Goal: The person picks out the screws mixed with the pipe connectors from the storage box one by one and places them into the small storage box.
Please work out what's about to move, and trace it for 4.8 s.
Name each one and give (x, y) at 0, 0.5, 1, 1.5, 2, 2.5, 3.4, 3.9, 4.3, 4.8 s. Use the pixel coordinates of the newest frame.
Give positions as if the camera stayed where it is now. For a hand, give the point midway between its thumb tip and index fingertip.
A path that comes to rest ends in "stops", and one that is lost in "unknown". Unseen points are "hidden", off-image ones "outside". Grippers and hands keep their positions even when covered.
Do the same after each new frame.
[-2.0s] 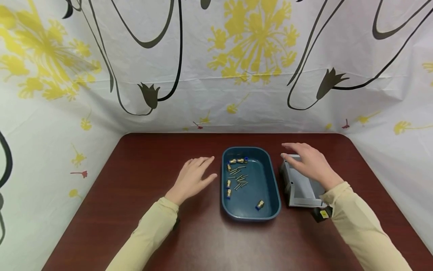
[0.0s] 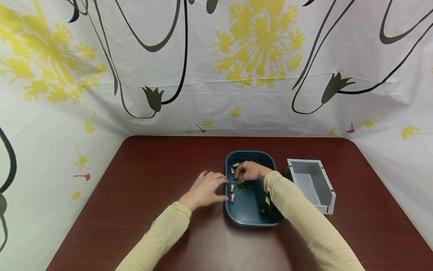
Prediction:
small brass screw: hidden hidden hidden hidden hidden hidden (240, 168) (251, 161) (263, 156) (286, 155)
right hand: (242, 180) (242, 182) (241, 183) (240, 184) (241, 184) (241, 182) (247, 168) (258, 162) (270, 158) (293, 157)

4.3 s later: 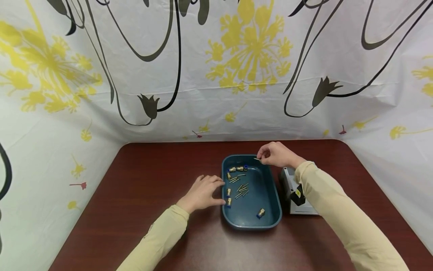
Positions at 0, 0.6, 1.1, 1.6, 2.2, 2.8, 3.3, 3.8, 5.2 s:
small brass screw: (257, 159) (279, 157) (292, 163) (299, 170) (298, 187) stops
right hand: (264, 161) (286, 159) (299, 163) (306, 171) (304, 174) (291, 166) (268, 164) (245, 173) (242, 187)

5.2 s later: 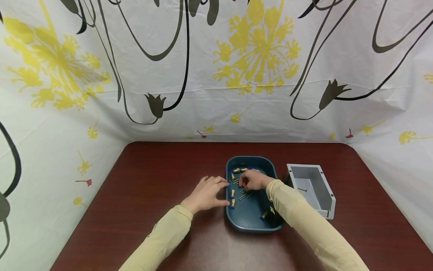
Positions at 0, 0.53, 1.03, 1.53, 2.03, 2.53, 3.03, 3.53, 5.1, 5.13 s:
small brass screw: hidden hidden hidden hidden (240, 182) (244, 177) (252, 172) (262, 170) (300, 171) (301, 171)
right hand: (247, 188) (248, 190) (248, 190) (246, 190) (246, 183) (250, 176) (257, 173) (269, 170) (306, 172) (307, 172)

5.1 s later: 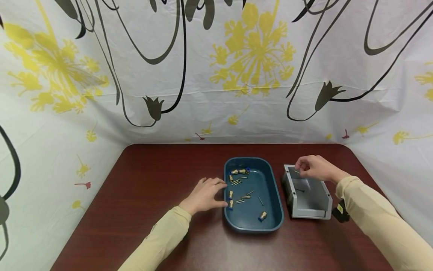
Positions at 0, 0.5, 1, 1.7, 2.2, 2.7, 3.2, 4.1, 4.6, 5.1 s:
small brass screw: (298, 172) (302, 176) (298, 189) stops
small brass screw: (239, 200) (239, 200) (239, 200) (239, 200) (239, 200) (239, 200) hidden hidden hidden (237, 192)
right hand: (303, 172) (307, 176) (306, 175) (277, 169) (252, 176) (243, 190) (242, 196) (243, 199) (242, 199) (243, 192)

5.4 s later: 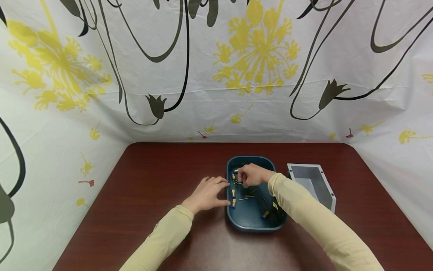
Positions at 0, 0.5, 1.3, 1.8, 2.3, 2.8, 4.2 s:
small brass screw: (241, 184) (247, 177) (262, 171) (274, 167) (289, 167) (300, 171) (300, 180)
right hand: (246, 184) (253, 177) (268, 171) (280, 168) (295, 168) (306, 171) (271, 170)

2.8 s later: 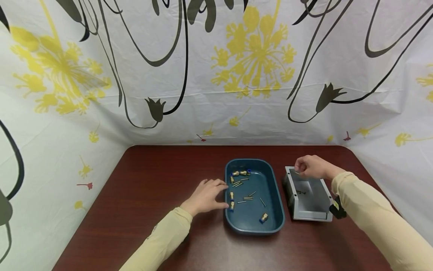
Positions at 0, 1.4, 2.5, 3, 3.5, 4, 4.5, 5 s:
small brass screw: (298, 173) (298, 183) stops
small brass screw: (242, 202) (242, 202) (242, 202) hidden hidden hidden (238, 186) (243, 177)
right hand: (303, 173) (269, 172) (243, 194) (243, 199) (242, 199) (242, 196) (244, 186) (250, 178)

